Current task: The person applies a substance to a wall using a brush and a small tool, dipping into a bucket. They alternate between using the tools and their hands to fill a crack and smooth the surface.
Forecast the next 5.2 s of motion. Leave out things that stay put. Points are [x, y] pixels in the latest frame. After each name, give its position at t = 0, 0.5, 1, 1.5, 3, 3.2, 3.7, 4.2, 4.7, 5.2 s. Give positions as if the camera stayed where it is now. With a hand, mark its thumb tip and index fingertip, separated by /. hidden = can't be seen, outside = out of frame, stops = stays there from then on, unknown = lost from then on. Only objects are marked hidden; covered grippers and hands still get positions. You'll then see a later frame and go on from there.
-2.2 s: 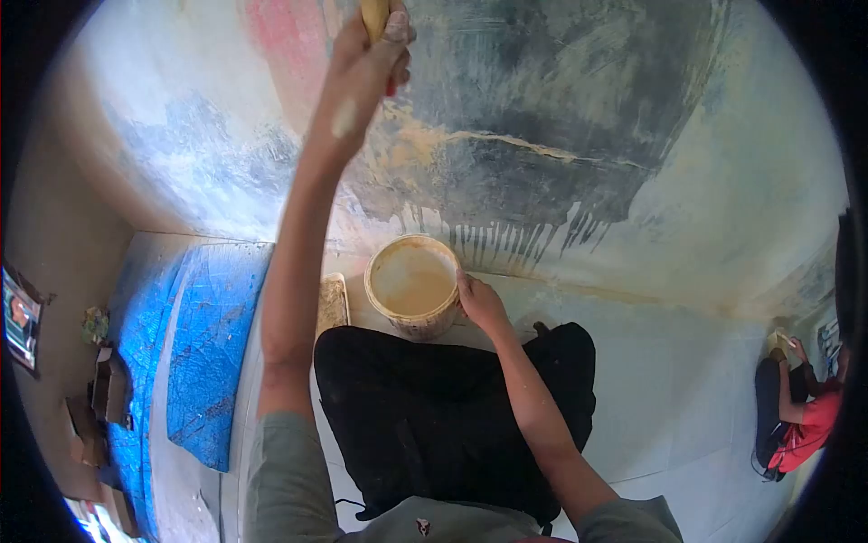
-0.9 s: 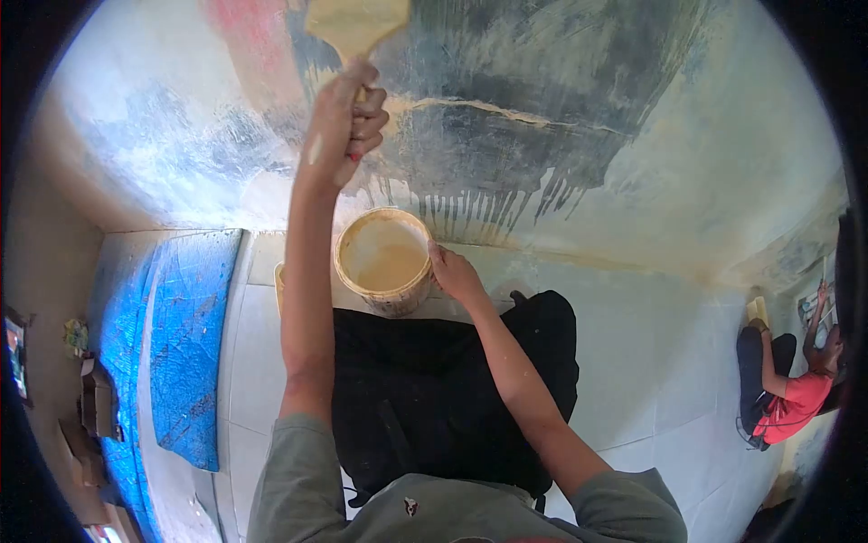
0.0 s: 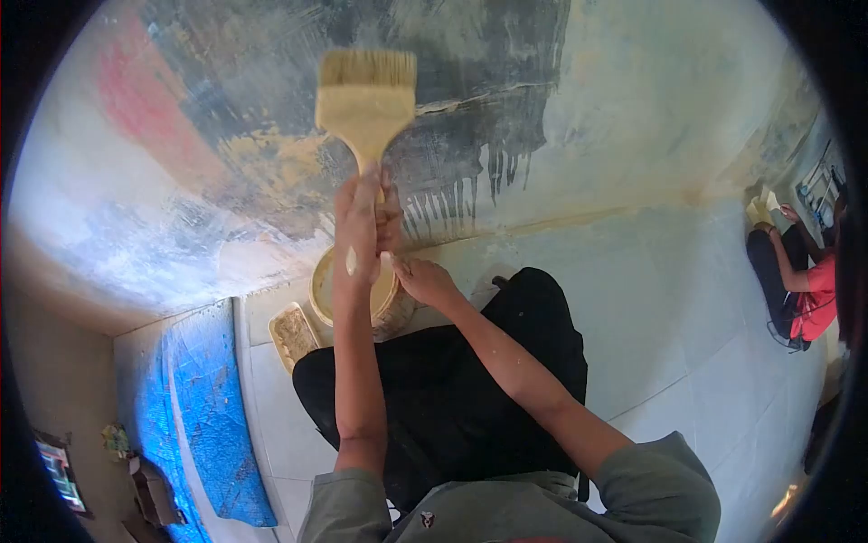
wide wooden paintbrush: [366, 117] [412, 182] [535, 184] [362, 173] [351, 222] [440, 179] [553, 144] [376, 201] [513, 181] [448, 196]
left hand: [375, 165]/[385, 184] [416, 219]/[426, 233] [434, 281]/[448, 285] [424, 269]/[438, 272] [418, 270]/[431, 273] [422, 271]/[432, 275] stops
right hand: [401, 277]/[395, 258] [421, 215]/[408, 226] [538, 220]/[546, 203] [386, 229]/[389, 202] [381, 244]/[381, 229] [468, 211]/[472, 194] [532, 184]/[562, 169] [386, 250]/[399, 224] [529, 206]/[537, 195] [443, 227]/[459, 219]

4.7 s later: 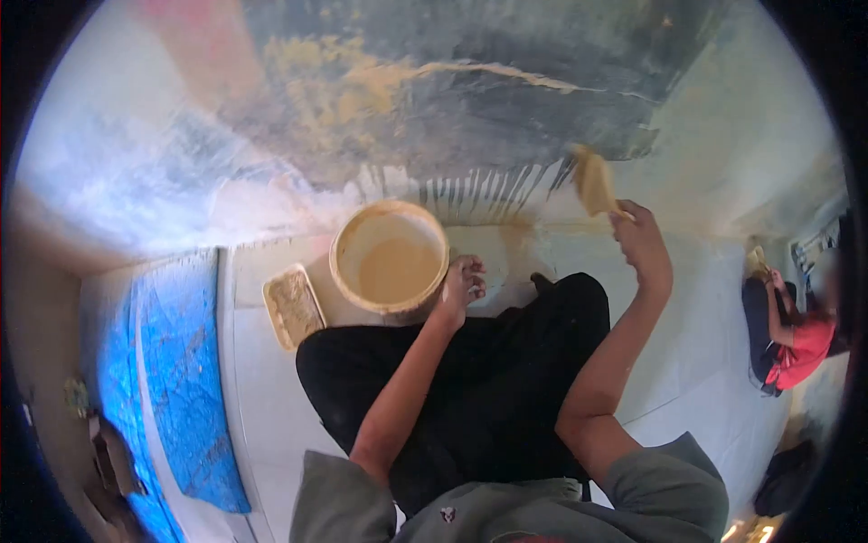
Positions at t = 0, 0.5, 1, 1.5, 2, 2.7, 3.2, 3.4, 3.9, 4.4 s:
wide wooden paintbrush: [595, 185] [539, 183] [460, 185] [596, 191] [495, 193] [385, 202] [553, 202] [618, 208] [533, 202] [420, 204]
round paint bucket: [389, 259] [389, 259] [389, 259] [389, 259] [389, 259] [347, 262] stops
left hand: [468, 258]/[476, 262] [469, 260]/[481, 264] [468, 259]/[481, 264] [470, 258]/[480, 261] [463, 249]/[476, 255] [422, 244]/[430, 239] [415, 247]/[421, 243] [416, 247]/[421, 242] [420, 248]/[422, 241] [420, 245]/[427, 237]
right hand: [609, 215]/[612, 205] [528, 216]/[542, 211] [488, 217]/[493, 208] [588, 208]/[597, 219] [476, 236]/[489, 234] [419, 241]/[425, 218] [576, 224]/[581, 225] [618, 220]/[627, 232] [526, 226]/[536, 232] [441, 237]/[450, 229]

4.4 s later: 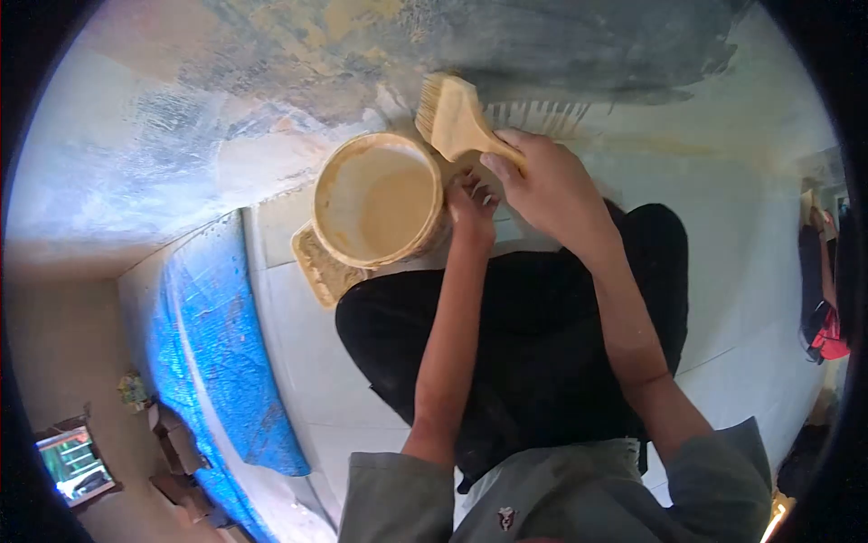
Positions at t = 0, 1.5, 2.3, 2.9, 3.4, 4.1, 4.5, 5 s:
wide wooden paintbrush: [458, 122] [477, 120] [357, 119] [324, 121] [387, 148] [449, 1] [486, 118] [489, 165]
left hand: [464, 170]/[472, 160] [469, 180]/[490, 179] [472, 176]/[478, 164] [470, 183]/[478, 173] [468, 179]/[480, 170] [479, 177]/[486, 166] [475, 187]/[484, 178] [478, 197]/[486, 196]
right hand: [491, 163]/[501, 152] [486, 161]/[485, 189] [394, 146]/[394, 177] [373, 103]/[366, 119] [430, 145]/[428, 158] [543, 89]/[516, 132] [501, 157]/[493, 181] [497, 190]/[487, 207]

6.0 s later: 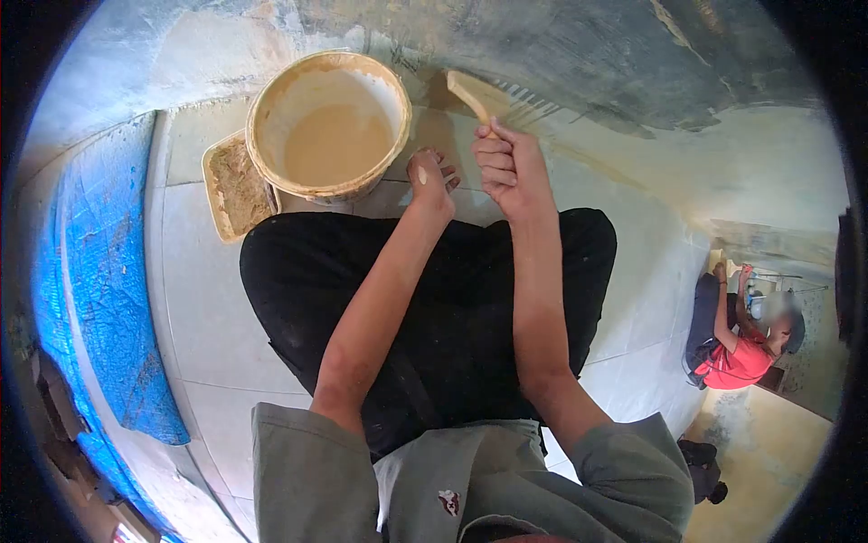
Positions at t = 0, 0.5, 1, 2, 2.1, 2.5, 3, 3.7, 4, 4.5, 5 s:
wide wooden paintbrush: [475, 96] [603, 41] [523, 95] [553, 146] [580, 150] [512, 111] [480, 150] [656, 144] [555, 118] [500, 153] [572, 133]
right hand: [493, 117]/[488, 129] [608, 90]/[576, 108] [511, 127]/[491, 146] [560, 129]/[543, 146] [607, 137]/[559, 114] [502, 141]/[490, 164] [480, 161]/[477, 173] [664, 139]/[641, 146] [542, 144]/[523, 160] [503, 163]/[499, 171] [585, 141]/[585, 147]

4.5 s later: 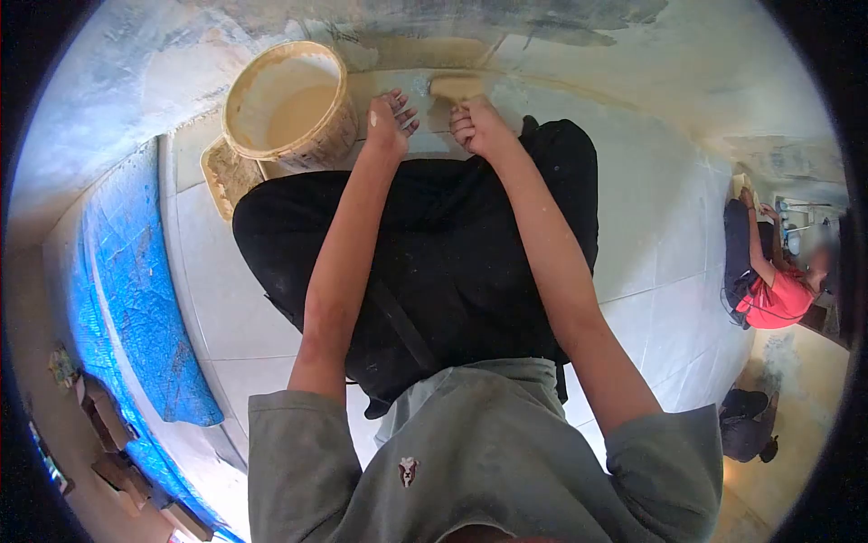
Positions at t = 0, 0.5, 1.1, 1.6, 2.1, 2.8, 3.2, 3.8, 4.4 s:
wide wooden paintbrush: [456, 90] [511, 50] [482, 63] [449, 75] [449, 34] [440, 64] [440, 43] [453, 26] [444, 40]
right hand: [462, 98]/[459, 106] [529, 54]/[527, 58] [499, 70]/[493, 89] [461, 86]/[456, 98] [463, 64]/[449, 88] [453, 80]/[448, 100] [454, 69]/[448, 92] [467, 56]/[455, 83] [455, 68]/[444, 96]

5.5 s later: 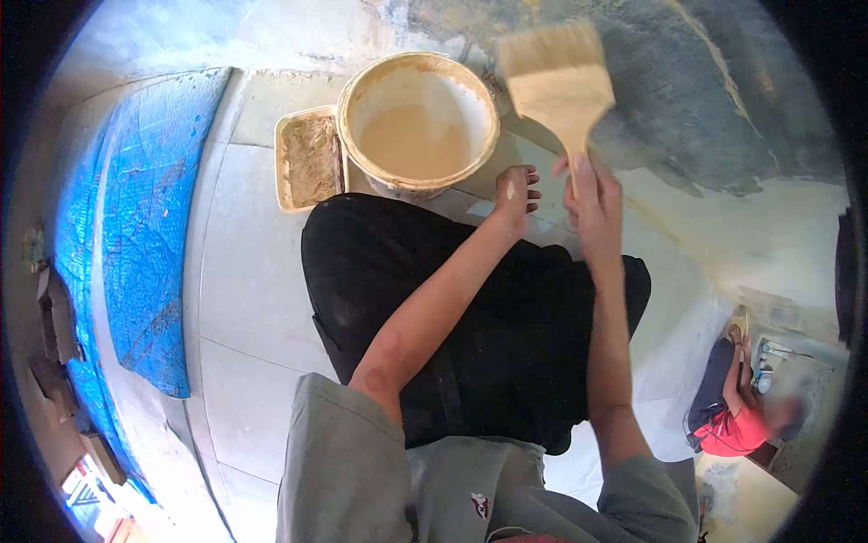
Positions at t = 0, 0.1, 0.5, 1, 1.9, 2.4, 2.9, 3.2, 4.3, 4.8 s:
wide wooden paintbrush: [562, 98] [490, 82] [410, 131] [433, 114] [413, 158] [399, 141] [406, 122] [427, 106] [465, 108] [568, 20]
left hand: [522, 170]/[532, 168] [526, 171]/[537, 169] [520, 150]/[537, 158] [519, 151]/[531, 159] [526, 158]/[539, 160] [521, 154]/[528, 164] [530, 160]/[536, 163] [524, 160]/[533, 161] [518, 147]/[539, 156] [524, 160]/[535, 162]
right hand: [579, 158]/[560, 175] [557, 124]/[545, 142] [441, 130]/[455, 125] [478, 116]/[482, 111] [449, 152]/[442, 145] [433, 142]/[432, 137] [443, 130]/[450, 121] [475, 114]/[476, 102] [513, 139]/[513, 138] [572, 79]/[550, 95]

